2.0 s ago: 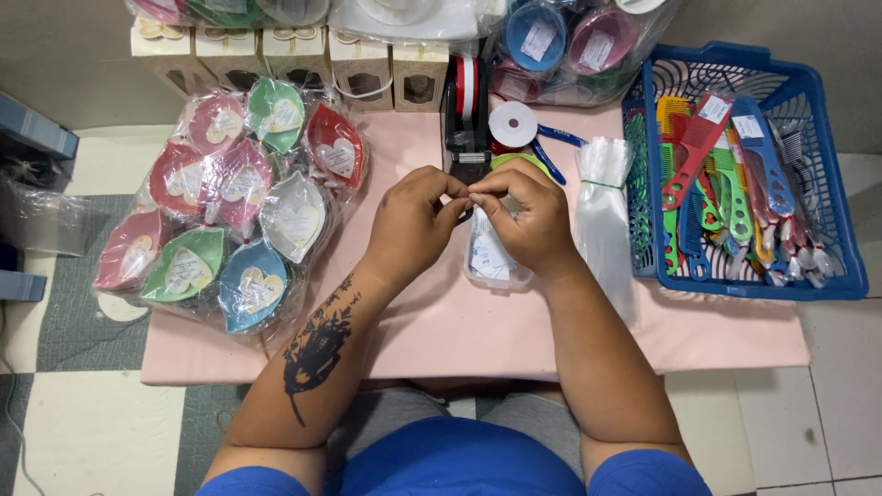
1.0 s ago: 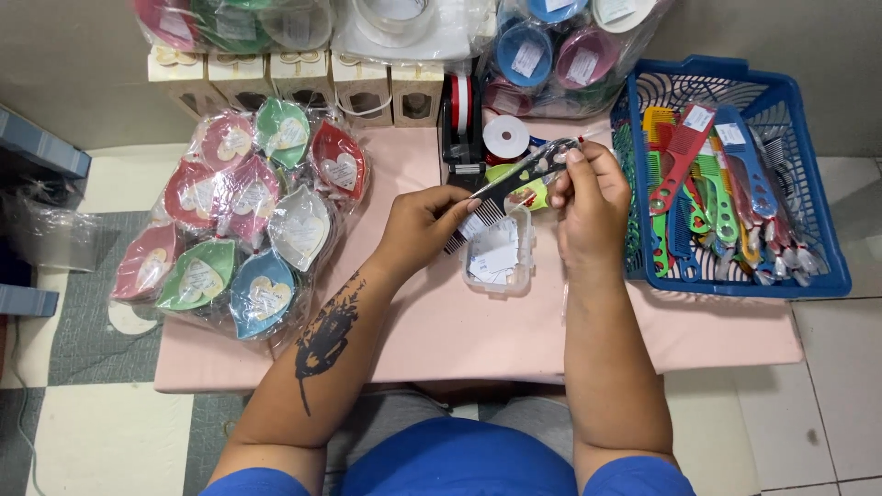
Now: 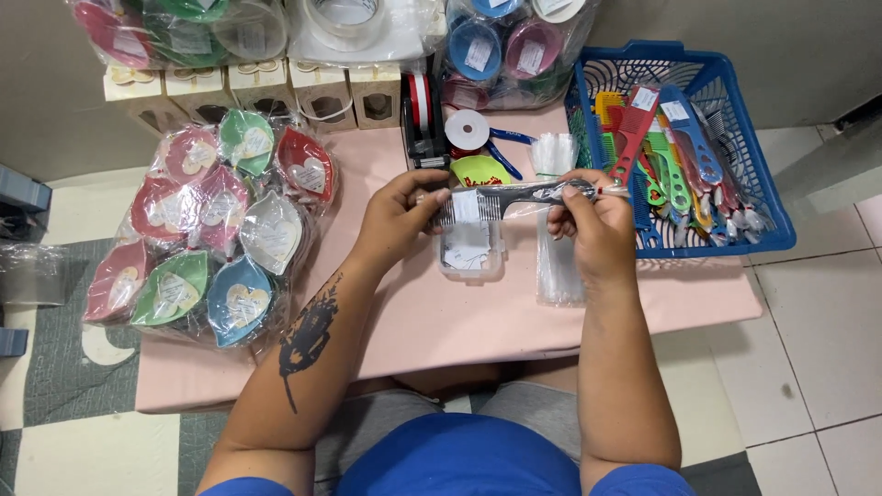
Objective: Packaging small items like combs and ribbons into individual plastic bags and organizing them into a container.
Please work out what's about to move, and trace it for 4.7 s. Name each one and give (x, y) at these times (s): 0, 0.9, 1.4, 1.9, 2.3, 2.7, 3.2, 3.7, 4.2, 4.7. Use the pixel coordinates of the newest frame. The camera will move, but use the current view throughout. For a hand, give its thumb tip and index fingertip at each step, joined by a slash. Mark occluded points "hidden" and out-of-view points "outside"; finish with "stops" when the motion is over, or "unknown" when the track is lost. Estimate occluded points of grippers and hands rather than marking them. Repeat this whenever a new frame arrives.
black comb in clear sleeve: (515, 200) (635, 133) stops
left hand: (445, 194)/(446, 175) (436, 189)/(446, 193) (443, 191)/(450, 196) (442, 190)/(449, 197) (445, 195)/(451, 200) (531, 268)/(541, 257) (544, 243)/(552, 220) (551, 230)/(562, 198) (555, 239)/(559, 192) (556, 242)/(556, 196)
right hand: (569, 187)/(564, 176) (635, 185)/(642, 179) (541, 291)/(563, 255) (593, 290)/(576, 260) (583, 279)/(592, 270) (583, 276)/(592, 269) (583, 282)/(589, 280) (601, 282)/(595, 280) (596, 288)/(590, 293) (602, 288)/(593, 292)

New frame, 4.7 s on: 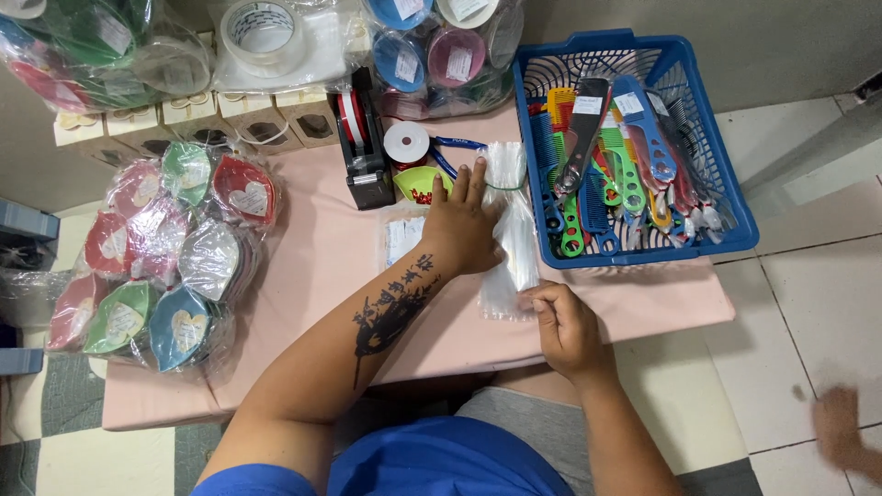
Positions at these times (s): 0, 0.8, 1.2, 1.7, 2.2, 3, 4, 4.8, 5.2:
clear plastic sleeve: hidden (502, 252) (417, 195) (392, 210) (387, 236) (382, 261) (366, 282) (363, 290) (357, 293)
blue comb: hidden hidden (549, 178) (544, 176) (536, 158) (436, 129) (450, 147) (454, 155) (450, 164)
left hand: (501, 251)/(503, 203) (505, 240)/(507, 219) (411, 164)/(420, 165) (379, 186)/(383, 187) (353, 204)/(362, 206) (371, 189)/(379, 190) (384, 209)/(385, 203) (389, 223)/(391, 216) (392, 237)/(393, 233)
right hand: (540, 299)/(534, 303) (515, 313)/(509, 313) (538, 292)/(530, 287) (566, 224)/(557, 220) (567, 199)/(549, 182) (508, 108)/(511, 104) (525, 122)/(530, 106) (527, 122)/(530, 104) (511, 119)/(513, 101)

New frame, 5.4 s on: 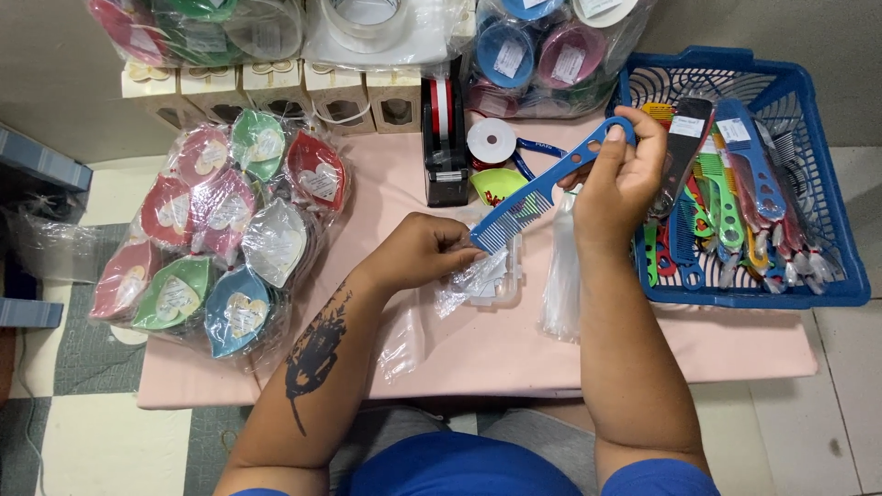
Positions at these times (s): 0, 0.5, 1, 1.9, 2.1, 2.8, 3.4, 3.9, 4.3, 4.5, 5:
clear plastic sleeve: (430, 300) (437, 317) (431, 308) (437, 280) (434, 281) (477, 211) (515, 154) (465, 157) (435, 141) (442, 155) (456, 162)
blue comb: (549, 182) (554, 190) (534, 187) (448, 255) (440, 270) (473, 227) (501, 160) (451, 163) (421, 151) (429, 162) (444, 169)
left hand: (478, 255)/(471, 260) (487, 278)/(471, 284) (482, 253)/(472, 261) (458, 199)/(458, 204) (459, 198)/(460, 202) (461, 207)/(466, 205) (416, 175)/(431, 159) (387, 158)/(402, 145) (353, 159)/(370, 148) (360, 159)/(376, 151) (374, 160)/(392, 154)
right hand: (623, 131)/(624, 111) (629, 134)/(629, 109) (600, 137)/(601, 114) (480, 200)/(482, 173) (470, 217)/(471, 189) (536, 151)/(539, 148) (589, 129)/(597, 127) (550, 145)/(552, 139) (489, 237)/(487, 227) (495, 273)/(487, 255) (495, 267)/(493, 257)

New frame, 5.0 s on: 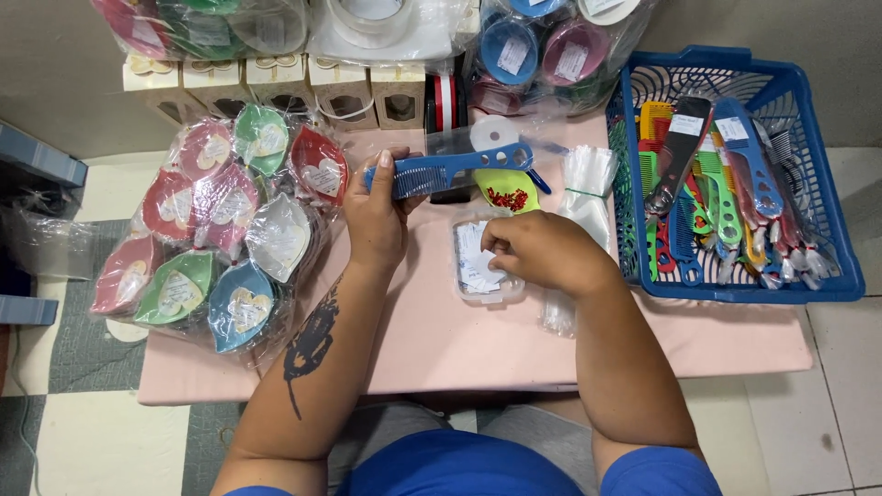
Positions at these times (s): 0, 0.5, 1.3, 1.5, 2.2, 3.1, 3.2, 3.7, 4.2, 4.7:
clear plastic sleeve: (462, 160) (458, 160) (449, 152) (454, 153) (455, 157) (457, 164) (465, 165) (502, 129) (534, 146) (549, 131)
blue comb: (449, 167) (445, 167) (436, 162) (439, 162) (434, 165) (444, 170) (452, 172) (486, 147) (517, 162) (530, 150)
small white paper label: hidden (478, 245) (596, 131) (580, 127) (545, 146) (513, 157) (516, 158) (472, 154) (484, 177) (501, 176)
left hand: (380, 157)/(398, 151) (378, 156)/(394, 151) (359, 154)/(380, 151) (353, 155)/(376, 152) (349, 158)/(365, 156) (376, 156)/(397, 153) (389, 155)/(407, 152) (433, 179)/(428, 161) (445, 180)/(457, 175) (466, 195)/(464, 183)
right hand: (501, 264)/(498, 254) (487, 244)/(471, 242) (600, 132)/(603, 122) (590, 132)/(604, 118) (567, 139)/(569, 130) (541, 153)/(540, 146) (561, 144)/(552, 140) (524, 171)/(527, 145) (517, 175)/(518, 168) (541, 161)/(540, 158)

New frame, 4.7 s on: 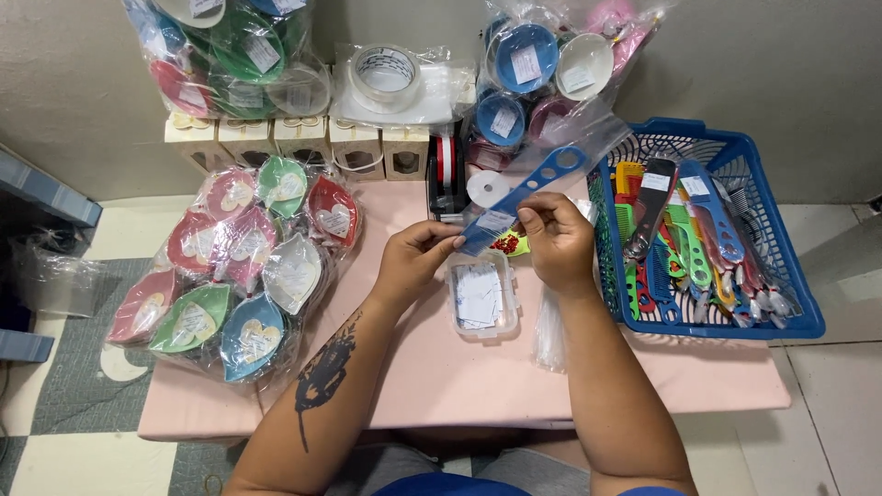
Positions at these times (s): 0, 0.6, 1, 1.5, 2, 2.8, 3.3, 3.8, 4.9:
clear plastic sleeve: (535, 183) (536, 187) (529, 190) (530, 211) (533, 219) (400, 208) (408, 223) (410, 226) (405, 230)
blue comb: (518, 198) (522, 201) (516, 203) (520, 224) (522, 235) (416, 218) (423, 227) stops
small white paper label: (493, 220) (478, 240) (472, 244) (475, 262) (478, 278) hidden hidden hidden hidden
left hand: (462, 237)/(461, 227) (461, 235)/(460, 227) (461, 234)/(461, 232) (464, 244)/(464, 245) (442, 228)/(481, 244) (457, 235)/(447, 226) (432, 220)/(443, 210) (398, 209)/(413, 198) (432, 224)/(449, 219)
right hand: (528, 208)/(527, 206) (517, 212)/(520, 208) (515, 212)/(511, 215) (527, 199)/(512, 205) (541, 208)/(531, 214) (472, 247)/(470, 231) (490, 229)/(479, 218) (493, 228)/(477, 215) (489, 237)/(469, 223)

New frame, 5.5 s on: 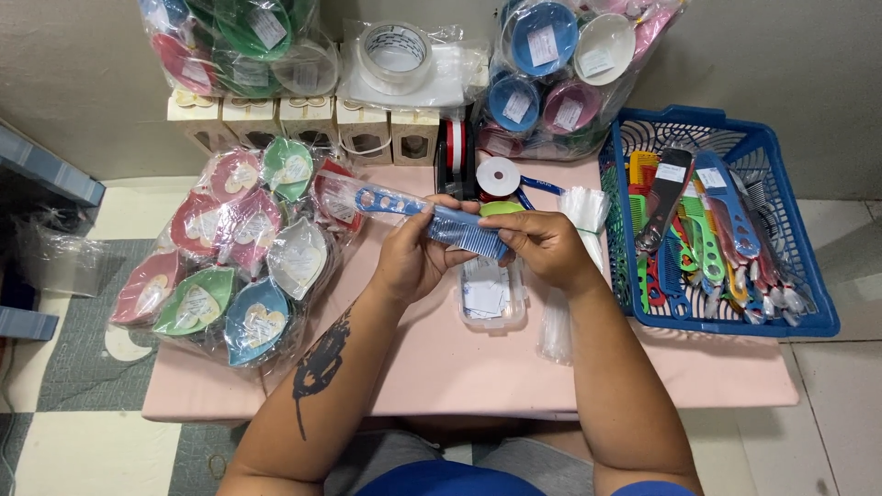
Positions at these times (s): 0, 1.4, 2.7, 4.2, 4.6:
clear plastic sleeve: (416, 215) (403, 212) (384, 206) (367, 201) (367, 201)
blue comb: (433, 218) (421, 213) (402, 206) (381, 195) (379, 196)
left hand: (430, 207)/(455, 202) (456, 210)/(458, 208) (437, 201)/(436, 208) (410, 185)/(412, 193) (411, 184)/(412, 192)
right hand: (503, 230)/(483, 220) (518, 244)/(494, 245) (504, 250)/(494, 242) (464, 190)/(464, 196) (454, 208)/(455, 213)

